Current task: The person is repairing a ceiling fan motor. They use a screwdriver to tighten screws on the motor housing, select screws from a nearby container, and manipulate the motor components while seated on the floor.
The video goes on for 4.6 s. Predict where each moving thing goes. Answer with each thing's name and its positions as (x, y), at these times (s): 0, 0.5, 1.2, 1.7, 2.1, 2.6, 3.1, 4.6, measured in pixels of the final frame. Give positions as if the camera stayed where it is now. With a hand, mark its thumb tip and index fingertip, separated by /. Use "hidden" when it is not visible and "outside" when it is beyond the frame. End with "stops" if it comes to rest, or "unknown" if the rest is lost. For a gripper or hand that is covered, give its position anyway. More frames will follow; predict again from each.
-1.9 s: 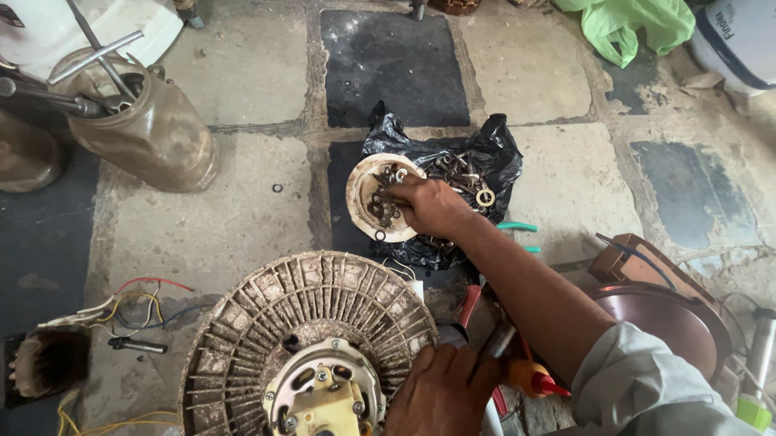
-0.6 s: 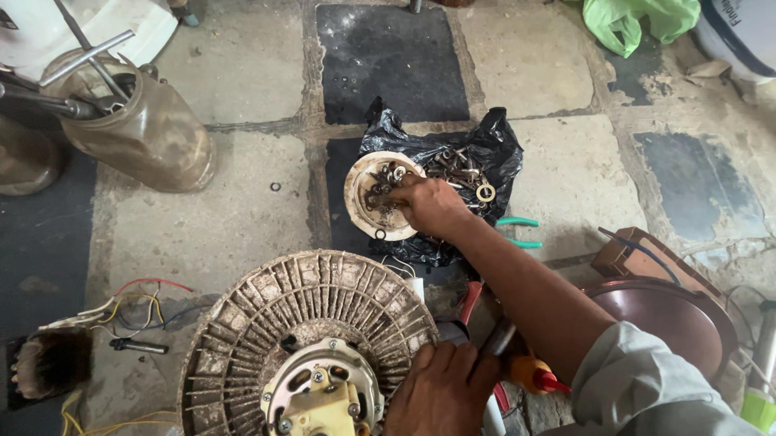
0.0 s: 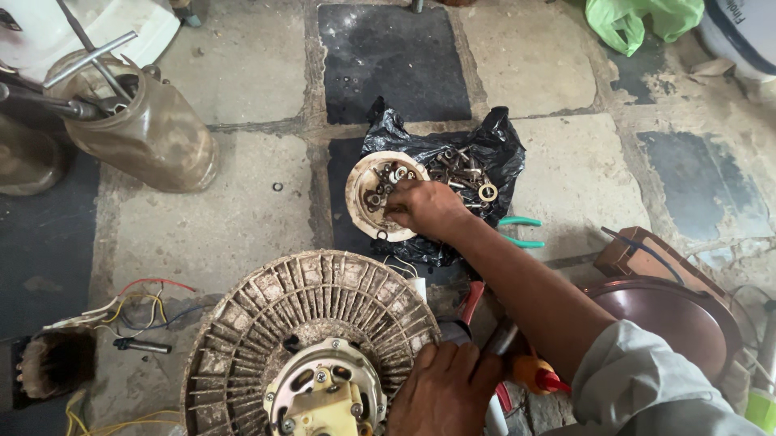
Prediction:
yellow-handled screwdriver: hidden (444, 195) (472, 142) (477, 174) hidden hidden hidden hidden
cream dish of screws and washers: (387, 195) (387, 195) (387, 195) (387, 195) (380, 174) (391, 180) stops
left hand: (488, 389)/(488, 375) (483, 388)/(488, 360) (479, 382)/(487, 353) (484, 390)/(491, 354) (477, 384)/(493, 353) (479, 384)/(487, 357) (474, 382)/(487, 357) (484, 381)/(493, 359)
right hand: (389, 217)/(389, 205) (417, 181)/(417, 179) (447, 161)/(440, 151) (468, 196)/(461, 184) (407, 231)/(394, 212) (459, 201)/(441, 176) (466, 221)/(462, 209) (447, 187)/(448, 170)

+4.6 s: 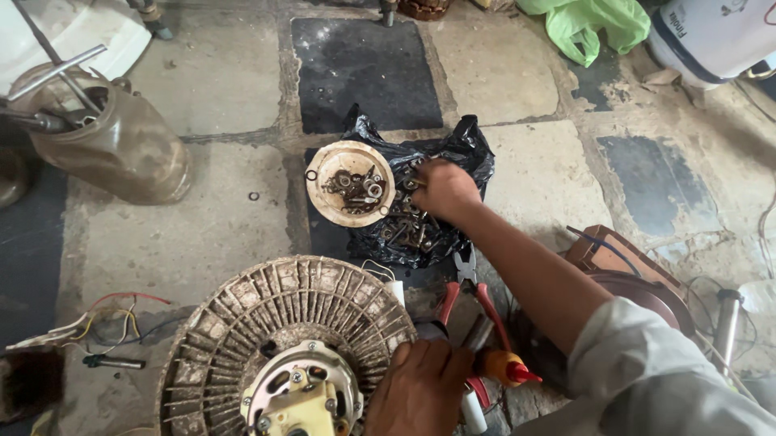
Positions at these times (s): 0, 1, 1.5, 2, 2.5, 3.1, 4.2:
yellow-handled screwdriver: hidden (613, 335) outside outside outside outside hidden
left hand: (456, 379)/(464, 357) (502, 373)/(511, 356) outside outside outside outside (456, 370)/(444, 369)
right hand: (422, 193)/(422, 177) (582, 293)/(568, 290) outside outside outside outside (425, 230)/(425, 193)

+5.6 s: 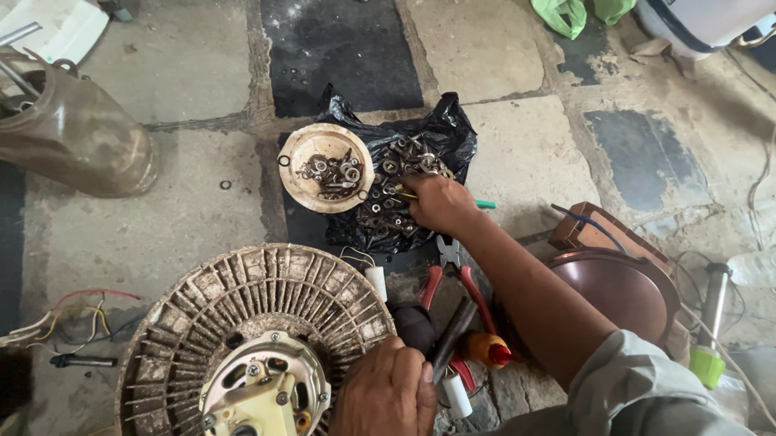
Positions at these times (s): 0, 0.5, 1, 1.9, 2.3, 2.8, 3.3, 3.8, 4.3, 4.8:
yellow-handled screwdriver: (410, 196) (427, 181) (403, 182) (444, 164) (448, 178) (451, 171) (492, 352) outside outside (383, 427)
left hand: (422, 370)/(413, 379) (424, 372)/(413, 377) (426, 370)/(416, 369) (427, 369)/(414, 376) (429, 373)/(414, 375) (427, 374)/(414, 373) outside outside outside outside
right hand: (415, 204)/(399, 183) (426, 188)/(417, 176) (401, 190)/(397, 177) (420, 176)/(421, 172) (424, 174)/(411, 164) (417, 169)/(416, 167) (459, 322)/(457, 324) outside (351, 416)/(348, 418) (338, 400)/(341, 403)

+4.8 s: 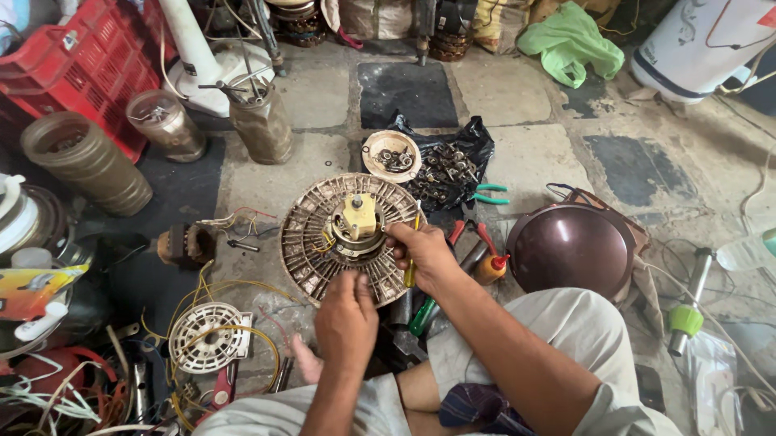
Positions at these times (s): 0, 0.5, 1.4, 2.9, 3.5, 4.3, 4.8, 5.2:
yellow-handled screwdriver: (413, 248) (413, 243) (411, 291) (306, 270) (340, 263) (407, 214) (388, 223) (384, 224)
small metal screw: hidden hidden hidden hidden (321, 238) (327, 246) (331, 252) (331, 259)
left hand: (362, 277)/(360, 277) (374, 249)/(336, 186) (375, 277)/(369, 263) (299, 246)/(313, 236) (312, 259)/(330, 236) (307, 245)/(315, 227) (330, 266)/(319, 254) (329, 270)/(317, 256)
right hand: (391, 227)/(392, 232) (388, 224)/(395, 235) (387, 270)/(385, 277) (302, 252)/(292, 238) (329, 249)/(321, 230) (369, 229)/(371, 231) (351, 251)/(355, 247) (346, 258)/(347, 250)

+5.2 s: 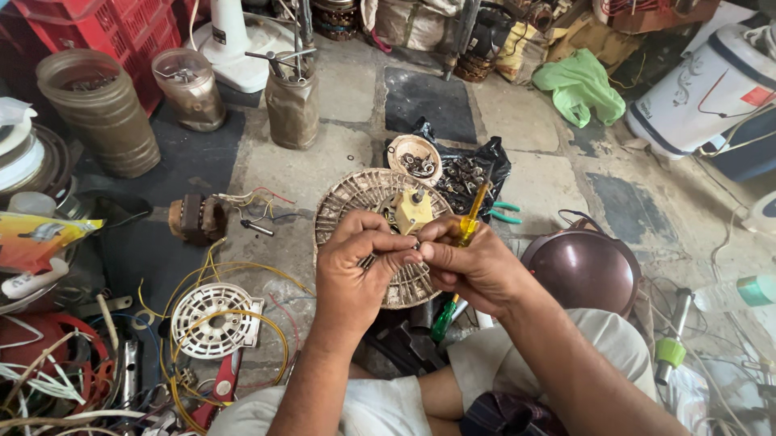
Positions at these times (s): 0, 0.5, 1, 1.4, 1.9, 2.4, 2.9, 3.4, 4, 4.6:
yellow-handled screwdriver: (470, 218) (456, 222) (455, 226) (421, 229) (407, 208) (398, 207) (397, 212) (385, 205) (479, 159) (464, 156)
left hand: (420, 255)/(410, 239) (417, 251)/(415, 237) (361, 231)/(361, 225) (373, 244)/(377, 236) (388, 233)/(383, 220) (390, 232)/(385, 217) (390, 234)/(384, 220) (389, 235)/(383, 219) (388, 240)/(384, 227) (374, 272)/(367, 256)
right hand: (427, 247)/(424, 239) (427, 245)/(417, 249) (419, 249)/(414, 251) (427, 249)/(425, 224) (418, 214)/(414, 202) (405, 211)/(413, 201) (400, 216)/(396, 209) (396, 207)/(393, 187) (467, 169)/(495, 117) (461, 172)/(485, 124)

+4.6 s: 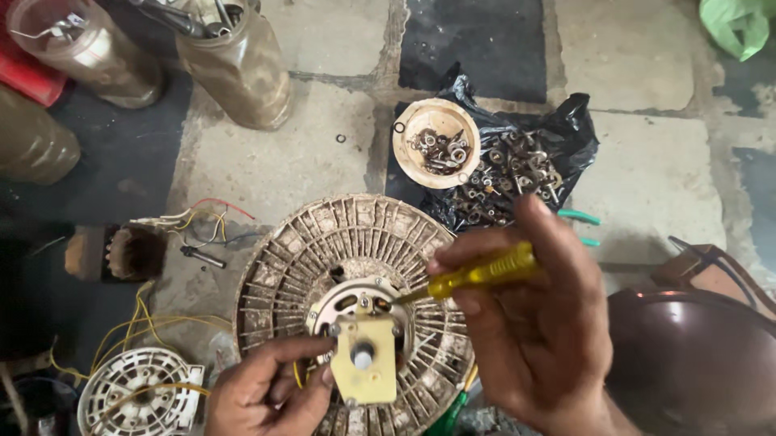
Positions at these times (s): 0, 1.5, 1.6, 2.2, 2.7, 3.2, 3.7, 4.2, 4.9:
yellow-handled screwdriver: (473, 274) (365, 313) (369, 320) outside outside (478, 376) (468, 370) (464, 389) (546, 370)
fan motor with round grille: (359, 325) (347, 338) (345, 351) (359, 389) (359, 389) (375, 386) (371, 370) (370, 371) (372, 356)
left hand: (327, 376)/(320, 348) (340, 369)/(339, 345) (337, 371)/(334, 345) outside outside outside/(377, 330) (413, 422)/(386, 337) (410, 425)/(387, 342) (406, 407)/(382, 325)
right hand: (468, 292)/(533, 215) (392, 338)/(347, 276) (402, 332)/(358, 259) outside outside (432, 375)/(431, 352) (422, 361)/(423, 345) (412, 382)/(416, 361) (615, 342)/(551, 346)

